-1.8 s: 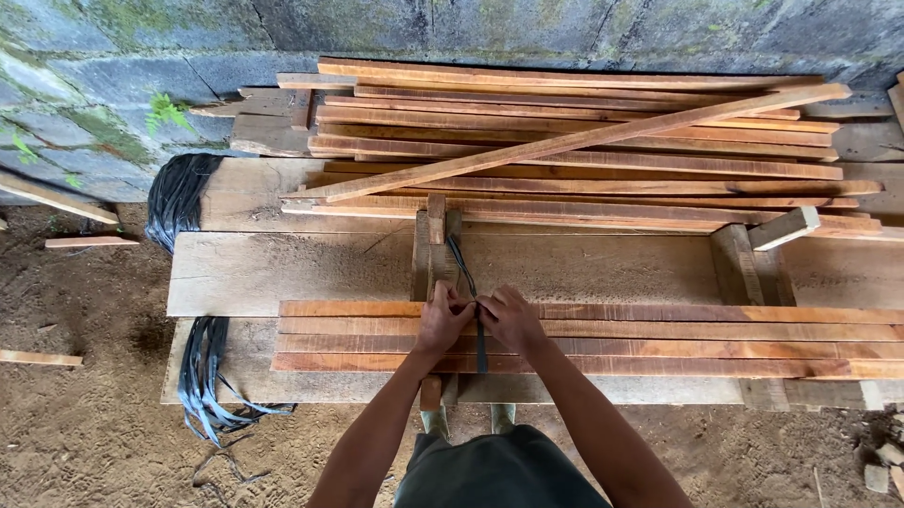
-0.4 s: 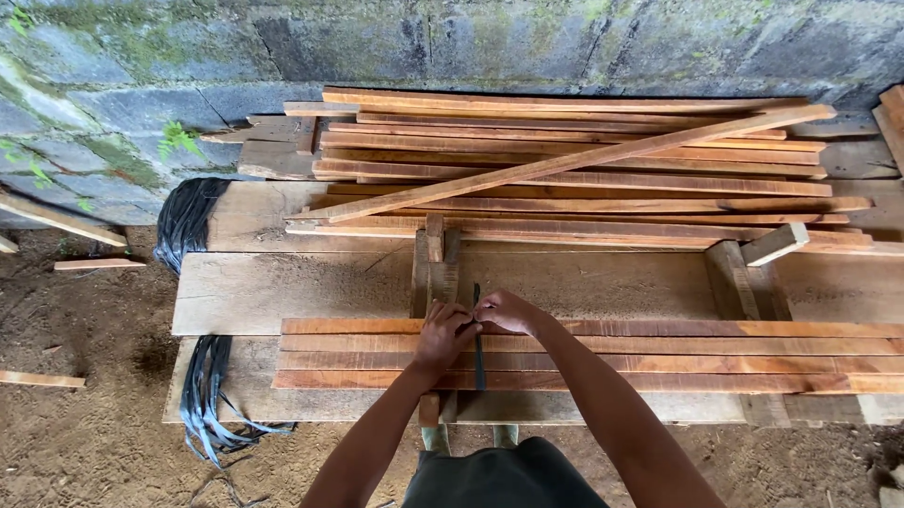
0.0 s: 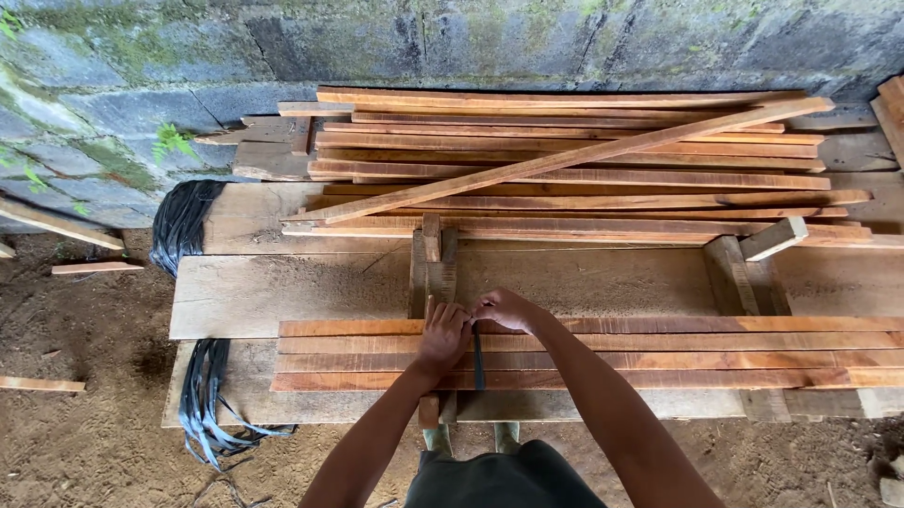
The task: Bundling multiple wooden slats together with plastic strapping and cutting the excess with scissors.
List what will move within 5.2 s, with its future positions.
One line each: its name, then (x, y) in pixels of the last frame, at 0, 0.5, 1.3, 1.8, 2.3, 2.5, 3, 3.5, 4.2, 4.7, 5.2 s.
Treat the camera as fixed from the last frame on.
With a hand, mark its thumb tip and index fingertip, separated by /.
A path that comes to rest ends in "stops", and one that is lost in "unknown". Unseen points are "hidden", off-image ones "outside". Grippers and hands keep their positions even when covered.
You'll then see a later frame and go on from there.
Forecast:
left hand: (472, 319)/(467, 320) (469, 323)/(464, 323) (480, 332)/(465, 326) (476, 323)/(471, 319) (476, 318)/(473, 321) (470, 316)/(468, 327) (462, 321)/(454, 335) (467, 327)/(462, 337) (394, 321)/(382, 321) stops
right hand: (470, 317)/(473, 319) (478, 320)/(479, 316) (475, 300)/(485, 300) (480, 290)/(484, 296) (478, 274)/(477, 284) (470, 275)/(485, 286) (465, 279)/(471, 288) (488, 276)/(487, 290) (495, 311)/(507, 321) (501, 309)/(509, 311) (503, 310)/(511, 314)

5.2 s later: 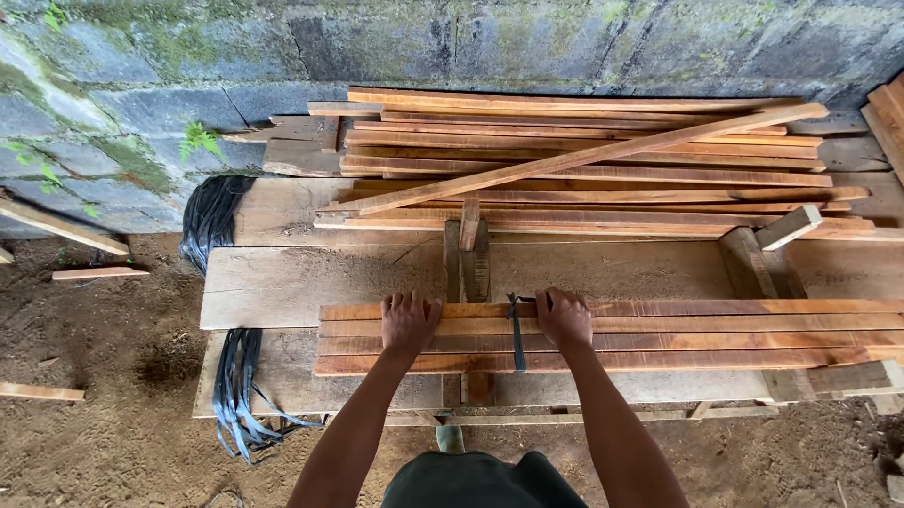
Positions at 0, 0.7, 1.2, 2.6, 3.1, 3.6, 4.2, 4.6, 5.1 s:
bundle of wooden slats: (621, 334) (614, 339) (614, 339) (615, 339) (619, 339) (609, 330) (619, 323) (600, 318) (598, 314)
left hand: (437, 303)/(421, 307) (431, 296)/(420, 299) (431, 296)/(420, 302) (431, 295)/(422, 302) (432, 293)/(425, 302) (430, 327)/(415, 299) (439, 369)/(432, 328) (381, 398)/(397, 366) (278, 352)/(269, 347)
right hand: (539, 296)/(545, 302) (534, 294)/(541, 303) (534, 295)/(541, 304) (536, 293)/(542, 301) (537, 292)/(544, 297) (516, 312)/(532, 286) (496, 309)/(514, 299) (441, 338)/(474, 325) (456, 333)/(475, 323)

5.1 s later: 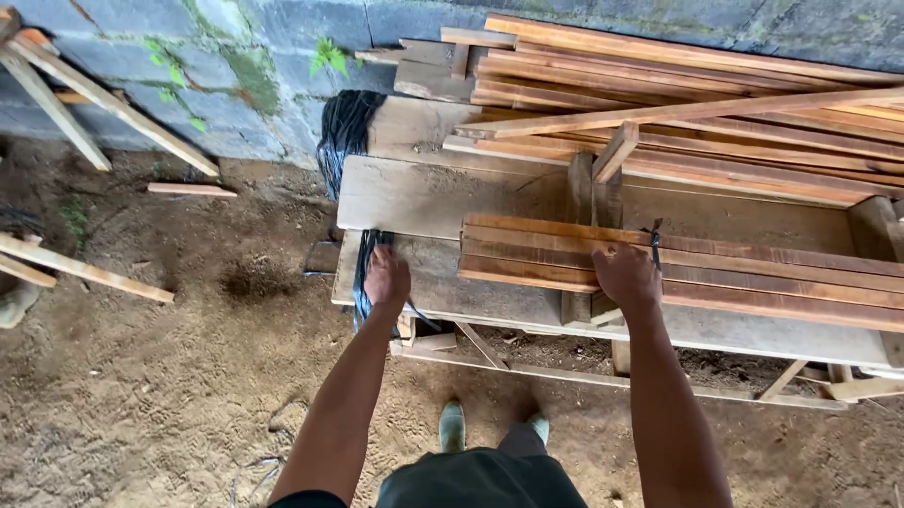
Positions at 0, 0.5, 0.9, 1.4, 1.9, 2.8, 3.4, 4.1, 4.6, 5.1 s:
bundle of wooden slats: (706, 274) (711, 282) (714, 283) (723, 283) (761, 293) stops
black plastic strap: hidden hidden (382, 248) (432, 246) (671, 264) (822, 304) (796, 242) outside outside outside
left hand: (399, 262)/(390, 257) (388, 266)/(378, 263) (401, 248)/(398, 247) (468, 255)/(470, 256) (673, 307)/(666, 299) (772, 286)/(785, 289) (708, 228)/(716, 229) outside (839, 233)/(839, 237) (897, 258)/(900, 267)
right hand: (599, 255)/(610, 253) (601, 263)/(612, 261) (601, 264)/(611, 261) (606, 266)/(609, 264) (673, 275)/(652, 280) (887, 326)/(875, 339) outside outside outside outside

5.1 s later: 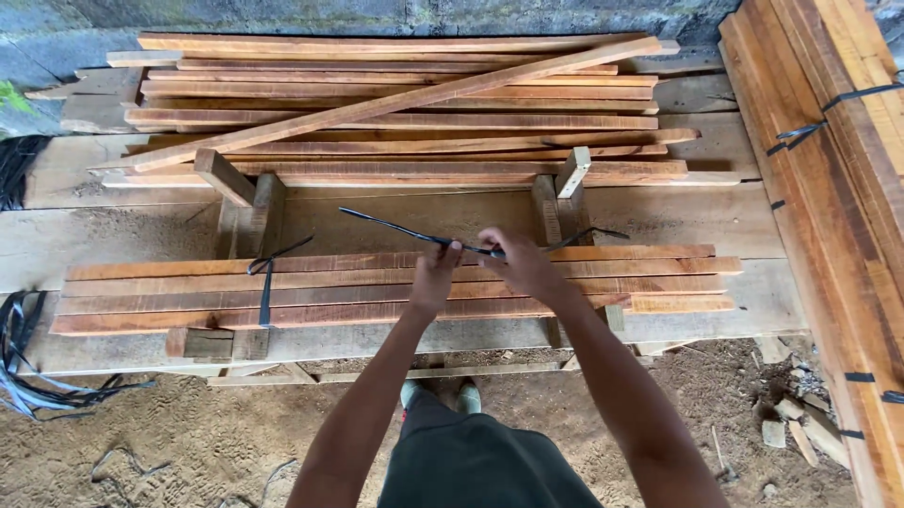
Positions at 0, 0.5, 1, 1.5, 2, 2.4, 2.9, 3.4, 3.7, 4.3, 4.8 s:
black plastic strap: (480, 251) (532, 230) (500, 238) (493, 236) (514, 250) (530, 277) (533, 295) (546, 340) (549, 313) (524, 261) (528, 261)
left hand: (454, 243)/(461, 251) (453, 301)/(454, 282) (459, 344)/(471, 330) (470, 314)/(467, 315) (473, 354)/(485, 349) (497, 351)/(499, 334) (507, 366)/(512, 352) (566, 367)/(571, 347) (549, 309)/(556, 298) (531, 240)/(525, 240) (528, 242)/(524, 241)
right hand: (482, 260)/(479, 235) (523, 230)/(513, 225) (508, 240)/(498, 243) (500, 240)/(495, 246) (519, 248)/(521, 253) (542, 309)/(543, 291) (547, 331)/(544, 329) (565, 268)/(558, 266) (568, 207)/(564, 201) (537, 223)/(533, 222) (537, 202)/(537, 196)

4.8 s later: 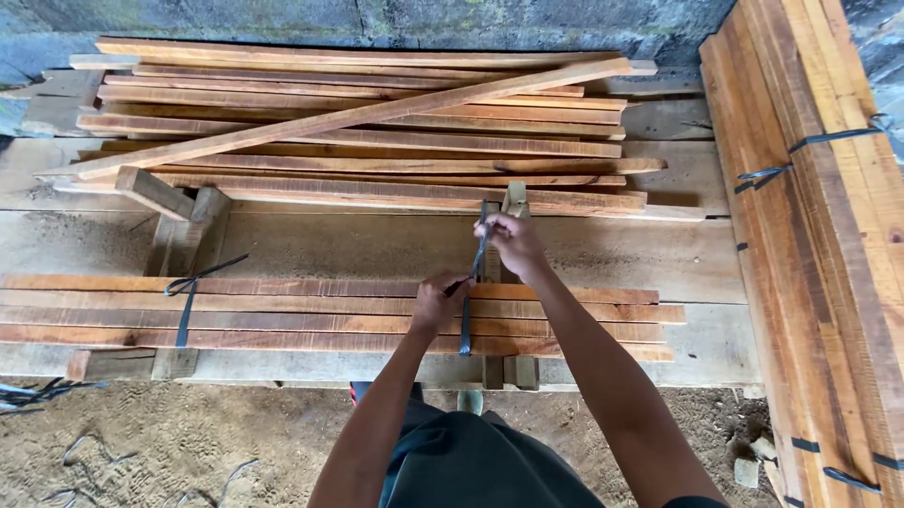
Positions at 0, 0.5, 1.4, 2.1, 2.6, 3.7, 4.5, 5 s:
left hand: (469, 275)/(468, 272) (470, 277)/(470, 280) (467, 284)/(470, 296) (468, 265)/(464, 299) (455, 264)/(464, 267) (462, 268)/(462, 277) (457, 270)/(452, 274) (464, 270)/(458, 278)
right hand: (482, 233)/(482, 226) (481, 264)/(481, 261) (472, 287)/(485, 292) (478, 274)/(471, 264) (485, 260)/(486, 263) (482, 258)/(480, 261) (480, 253)/(480, 264) (474, 270)/(474, 268)

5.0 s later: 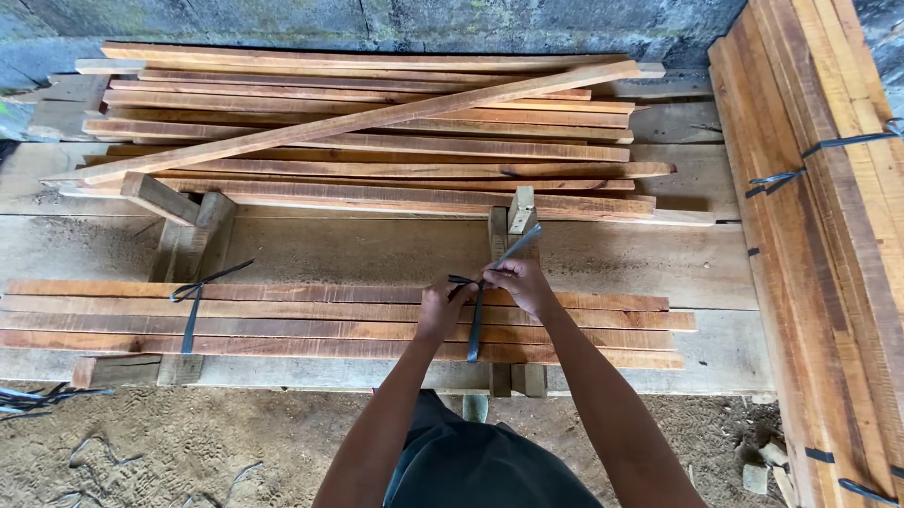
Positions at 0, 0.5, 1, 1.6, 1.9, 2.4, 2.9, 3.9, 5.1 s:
black plastic strap: (479, 296) (475, 304) (474, 302) (474, 296) (468, 303) stops
left hand: (475, 276)/(469, 284) (465, 293)/(456, 302) (465, 268)/(473, 282) (464, 291)/(475, 315) (455, 299)/(465, 322) (457, 294)/(461, 318) (447, 295)/(450, 322) (445, 298)/(454, 325) (447, 288)/(450, 314)
right hand: (485, 277)/(485, 274) (486, 266)/(497, 276) (482, 251)/(472, 258) (482, 228)/(480, 244) (463, 237)/(464, 256) (445, 241)/(452, 259) stops

